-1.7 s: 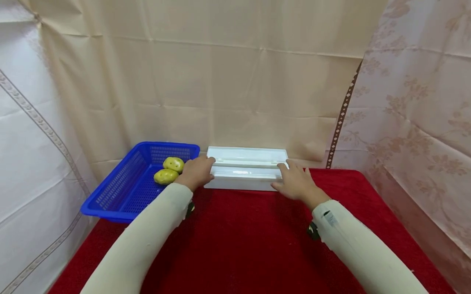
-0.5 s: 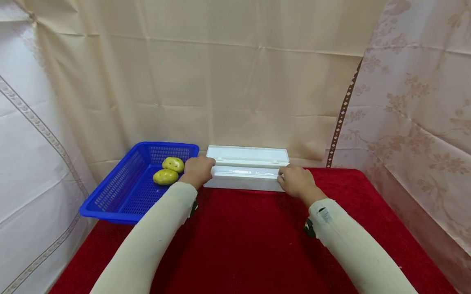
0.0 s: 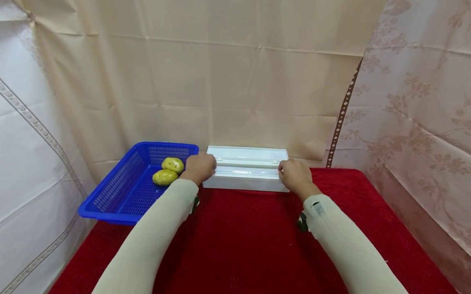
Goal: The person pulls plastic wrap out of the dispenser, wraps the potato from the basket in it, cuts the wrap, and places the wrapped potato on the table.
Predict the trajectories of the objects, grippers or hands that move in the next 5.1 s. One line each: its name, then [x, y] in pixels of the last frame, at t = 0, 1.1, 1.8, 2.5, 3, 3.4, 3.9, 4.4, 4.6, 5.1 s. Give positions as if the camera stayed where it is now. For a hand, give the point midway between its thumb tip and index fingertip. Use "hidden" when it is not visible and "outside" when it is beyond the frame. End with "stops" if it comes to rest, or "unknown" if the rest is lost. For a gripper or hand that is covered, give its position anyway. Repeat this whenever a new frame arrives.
clear plastic wrap: [247, 170] [247, 168] [247, 167] [247, 165] [248, 165] [248, 163] [249, 161] stops
left hand: [214, 170] [214, 163] [213, 161] [212, 158] [210, 157] [210, 154] [209, 151] [207, 147] stops
right hand: [281, 171] [281, 168] [282, 167] [285, 162] [287, 161] [289, 159] [292, 155] [294, 152] [295, 151] [299, 150]

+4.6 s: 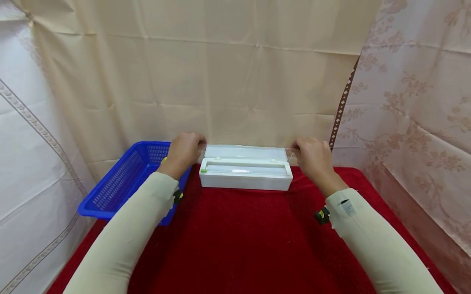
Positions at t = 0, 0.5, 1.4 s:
right hand: [293, 149] [297, 148] [304, 140]

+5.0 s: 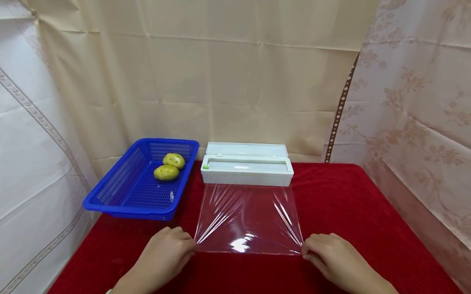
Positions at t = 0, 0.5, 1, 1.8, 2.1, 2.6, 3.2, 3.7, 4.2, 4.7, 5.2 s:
left hand: [196, 251] [199, 260] [201, 261] [204, 258] [205, 256] [204, 245] [187, 185] [170, 150] [168, 147] [169, 155] [170, 164]
right hand: [303, 259] [299, 262] [295, 252] [285, 212] stops

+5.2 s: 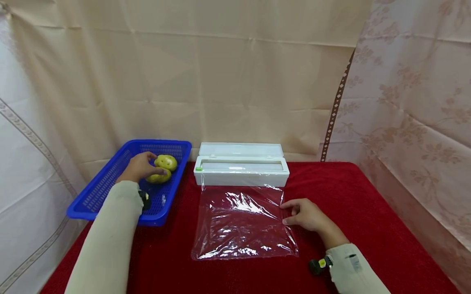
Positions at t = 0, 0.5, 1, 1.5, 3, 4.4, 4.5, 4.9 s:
yellow potato: [158, 176] [159, 175] [157, 176] [154, 163] [205, 172] [250, 224] stops
left hand: [161, 166] [160, 173] [160, 178] [157, 162] [205, 171] [250, 223] stops

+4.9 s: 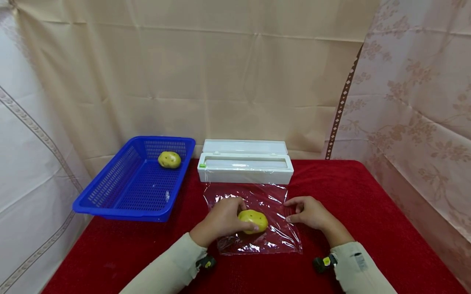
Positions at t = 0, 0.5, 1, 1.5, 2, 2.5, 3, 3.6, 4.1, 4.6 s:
clear plastic wrap: [251, 215] [251, 215] [251, 215] [252, 214] [249, 215] [249, 215] [249, 212] [249, 206] stops
yellow potato: [252, 221] [251, 218] [251, 218] [251, 218] [251, 218] [251, 218] [251, 218] [251, 218] [251, 215] [249, 209]
left hand: [253, 221] [242, 219] [229, 238] [220, 239] [205, 246] [204, 250] [206, 250] [205, 230] [207, 212] [209, 209]
right hand: [286, 212] [286, 212] [286, 211] [290, 208] [295, 240] [297, 250] [297, 242] [296, 229] [295, 215] [289, 209]

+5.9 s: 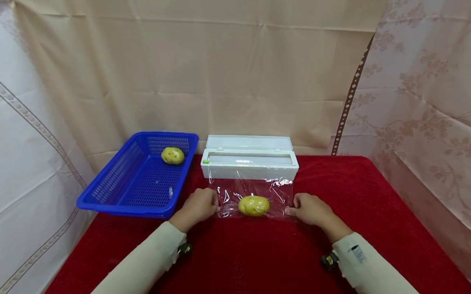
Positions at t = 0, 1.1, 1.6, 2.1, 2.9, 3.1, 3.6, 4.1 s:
clear plastic wrap: [252, 199] [254, 194] [254, 190] [255, 190] [255, 190] [253, 189] stops
yellow potato: [254, 206] [255, 196] [255, 193] [255, 193] [255, 195] [254, 194] stops
left hand: [218, 208] [215, 201] [216, 198] [226, 188] [248, 196] [248, 195] [246, 193] [243, 192]
right hand: [292, 210] [295, 202] [296, 197] unknown

